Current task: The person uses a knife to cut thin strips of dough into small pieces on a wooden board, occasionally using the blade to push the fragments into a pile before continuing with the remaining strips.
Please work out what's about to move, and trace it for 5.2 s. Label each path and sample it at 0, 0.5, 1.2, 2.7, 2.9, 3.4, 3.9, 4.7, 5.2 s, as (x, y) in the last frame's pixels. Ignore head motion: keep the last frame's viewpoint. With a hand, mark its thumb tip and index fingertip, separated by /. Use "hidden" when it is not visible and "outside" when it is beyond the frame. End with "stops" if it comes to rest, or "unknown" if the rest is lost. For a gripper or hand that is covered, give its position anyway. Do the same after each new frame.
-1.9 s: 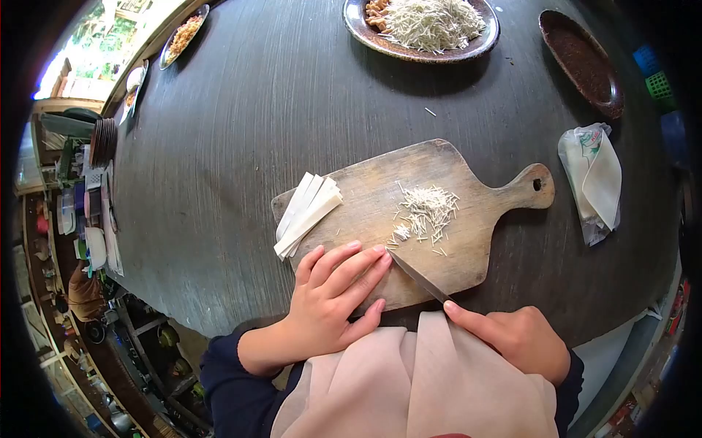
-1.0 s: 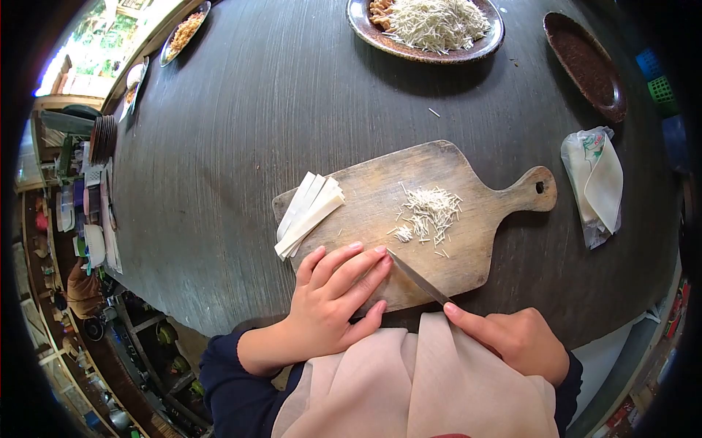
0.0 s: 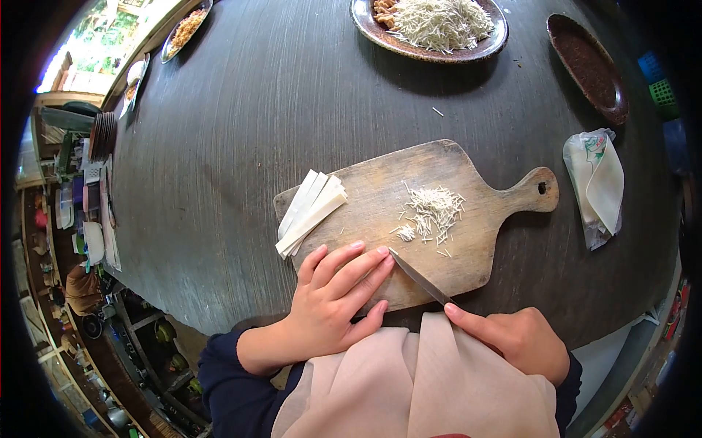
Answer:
kitchen knife: (426, 283) (424, 282) (426, 280) (428, 284) (425, 293) (433, 279) (453, 290) (456, 289) (443, 291)
left hand: (375, 308)/(385, 263) (376, 308)/(386, 264) (376, 308)/(386, 263) (382, 307)/(390, 265) (383, 307)/(391, 265) (381, 306)/(389, 268) (370, 289)/(388, 272) (394, 263)/(388, 260) (391, 272)/(404, 259)
right hand: (470, 357)/(448, 306) (468, 355)/(446, 306) (469, 357)/(451, 304) (467, 334)/(446, 307) (463, 341)/(443, 317) (470, 329)/(450, 297) (474, 322)/(452, 286) (479, 318)/(457, 276) (474, 324)/(448, 281)

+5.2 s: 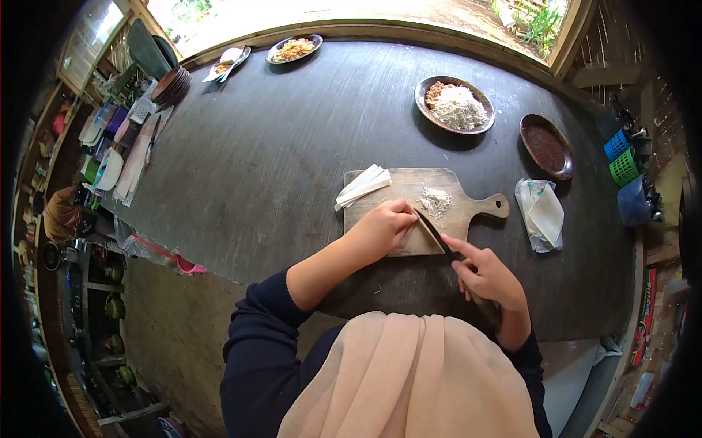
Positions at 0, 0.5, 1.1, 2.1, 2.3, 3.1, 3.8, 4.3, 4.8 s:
left hand: (408, 227)/(418, 220) (409, 231)/(420, 219) (408, 244)/(423, 225) stops
right hand: (457, 265)/(442, 233) (466, 262)/(453, 229) (468, 270)/(451, 243) (469, 274)/(451, 247) stops

